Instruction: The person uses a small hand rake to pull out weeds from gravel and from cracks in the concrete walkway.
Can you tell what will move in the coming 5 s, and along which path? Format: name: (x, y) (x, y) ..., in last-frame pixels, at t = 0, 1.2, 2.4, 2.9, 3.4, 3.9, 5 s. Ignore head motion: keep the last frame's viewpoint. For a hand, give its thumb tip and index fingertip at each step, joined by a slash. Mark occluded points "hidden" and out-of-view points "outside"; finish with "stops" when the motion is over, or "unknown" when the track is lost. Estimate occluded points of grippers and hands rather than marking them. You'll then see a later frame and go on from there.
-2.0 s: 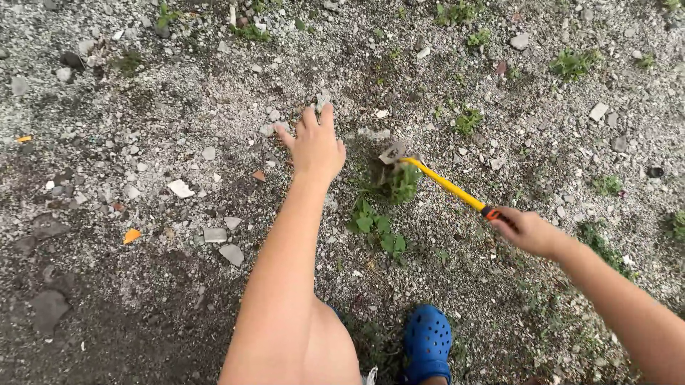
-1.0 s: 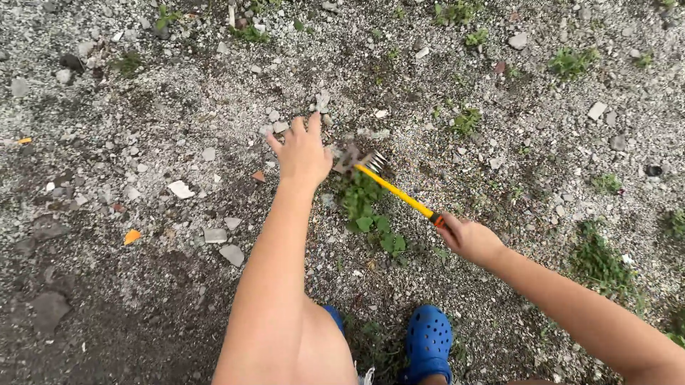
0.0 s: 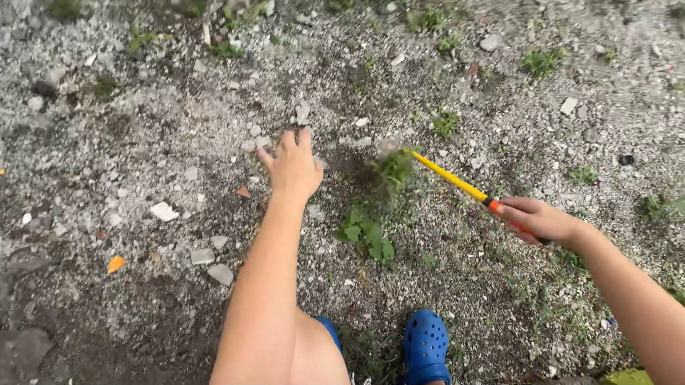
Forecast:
yellow-handled hand rake: (454, 180) (575, 227) (394, 248) (433, 278) (384, 238) (406, 266) (402, 257)
clump of uprooted green weeds: (393, 171) (498, 107) (361, 241) (371, 254) (355, 226) (357, 254) (363, 250)
left hand: (315, 165)/(302, 130) (295, 300)/(236, 198) (311, 288)/(288, 259) (317, 295)/(292, 265) (312, 302)/(288, 270) (311, 295)/(290, 264) (311, 293)/(286, 261)
right hand: (500, 212)/(496, 218) (652, 326)/(613, 339) (415, 299)/(419, 288) (458, 322)/(454, 319) (397, 283)/(408, 277) (433, 306)/(438, 297) (427, 290)/(434, 287)

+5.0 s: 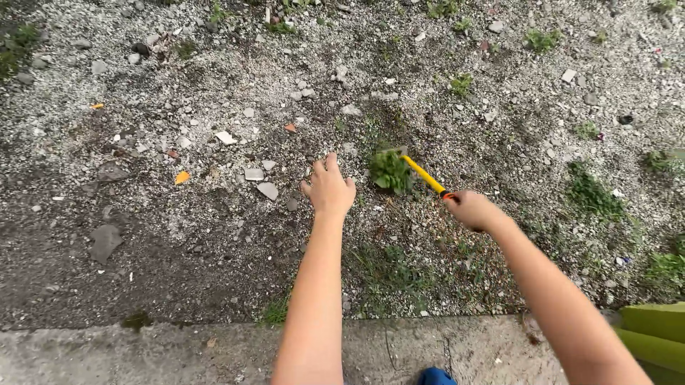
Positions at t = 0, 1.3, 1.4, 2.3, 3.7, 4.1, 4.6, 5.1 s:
yellow-handled hand rake: (424, 175) (386, 139) (398, 137) outside hidden hidden hidden outside
clump of uprooted green weeds: (390, 171) (343, 126) (353, 120) outside hidden hidden hidden outside
left hand: (349, 181)/(329, 153) (321, 181)/(301, 155) (328, 180)/(307, 155) unknown
right hand: (447, 201)/(453, 205) (406, 158)/(411, 168) (421, 156)/(421, 166) outside/(416, 19) unknown

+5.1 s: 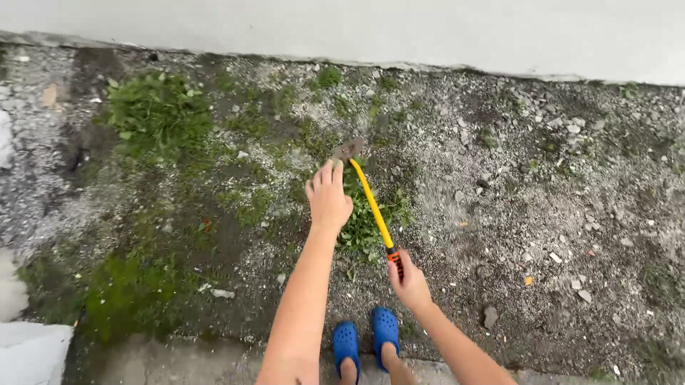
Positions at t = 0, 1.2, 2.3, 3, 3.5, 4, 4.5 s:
yellow-handled hand rake: (374, 206) (377, 210) outside outside outside outside outside
left hand: (343, 197)/(338, 162) (350, 217)/(340, 189) (552, 312)/(559, 271) outside outside outside outside
right hand: (390, 266)/(398, 253) (389, 267)/(399, 254) outside outside outside outside outside

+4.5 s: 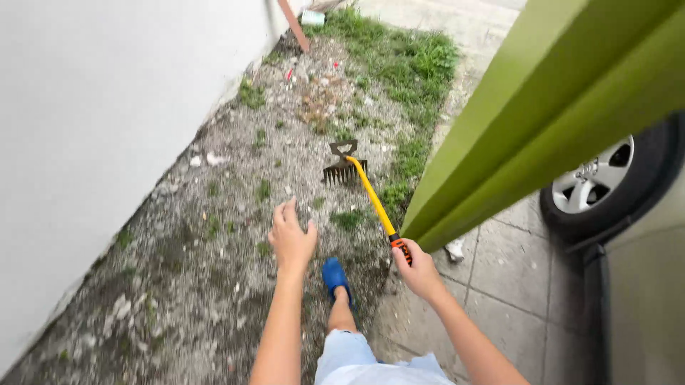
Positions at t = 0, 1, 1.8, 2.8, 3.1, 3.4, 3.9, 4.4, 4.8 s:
yellow-handled hand rake: (374, 198) (401, 36) outside outside outside outside outside (454, 0) (436, 27)
left hand: (312, 222)/(291, 199) (326, 40)/(315, 26) outside outside outside outside outside (465, 21)/(457, 21) (456, 34)/(449, 32)
right hand: (396, 252)/(398, 244) (402, 65)/(402, 70) outside outside outside outside outside (469, 5)/(467, 8) (448, 30)/(448, 31)

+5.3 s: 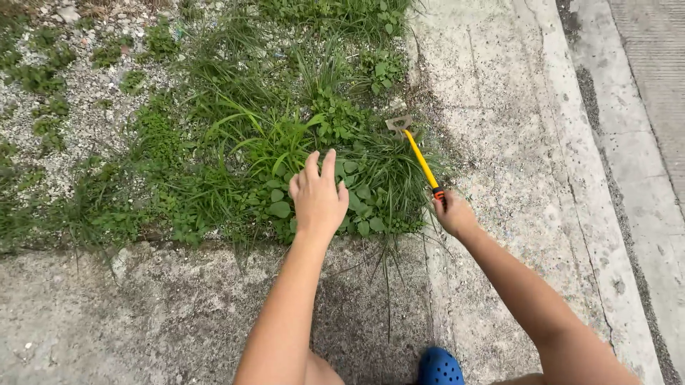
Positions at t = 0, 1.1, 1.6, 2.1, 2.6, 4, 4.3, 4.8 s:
yellow-handled hand rake: (421, 159) (423, 170) (427, 173) (429, 165) (374, 146) (215, 203) (238, 202) (287, 214)
left hand: (339, 185)/(327, 152) (335, 188)/(329, 156) (326, 188)/(320, 159) (322, 188)/(316, 158) (295, 186)/(283, 158) (138, 262)/(94, 246) (162, 243)/(124, 225) (163, 241)/(123, 222)
right hand: (435, 200)/(443, 194) (436, 211)/(448, 210) (446, 217)/(458, 215) (449, 213)/(461, 212) (393, 195)/(401, 189) (256, 220)/(264, 207) (283, 208)/(287, 196) (340, 222)/(345, 211)

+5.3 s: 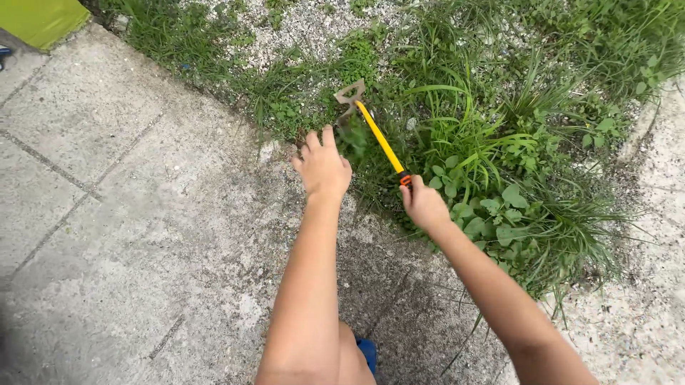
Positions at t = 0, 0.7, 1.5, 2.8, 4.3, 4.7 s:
yellow-handled hand rake: (381, 139) (423, 179) (400, 140) (384, 163) (471, 156) (487, 198)
left hand: (339, 163)/(323, 128) (351, 168)/(338, 133) (351, 173)/(337, 141) (342, 176)/(331, 137) (376, 176)/(373, 135) (385, 177)/(385, 136)
right hand: (403, 189)/(414, 183) (458, 219)/(467, 212) (413, 190)/(425, 187) (410, 209)/(420, 200) (478, 201)/(487, 202) (507, 250)/(516, 242)

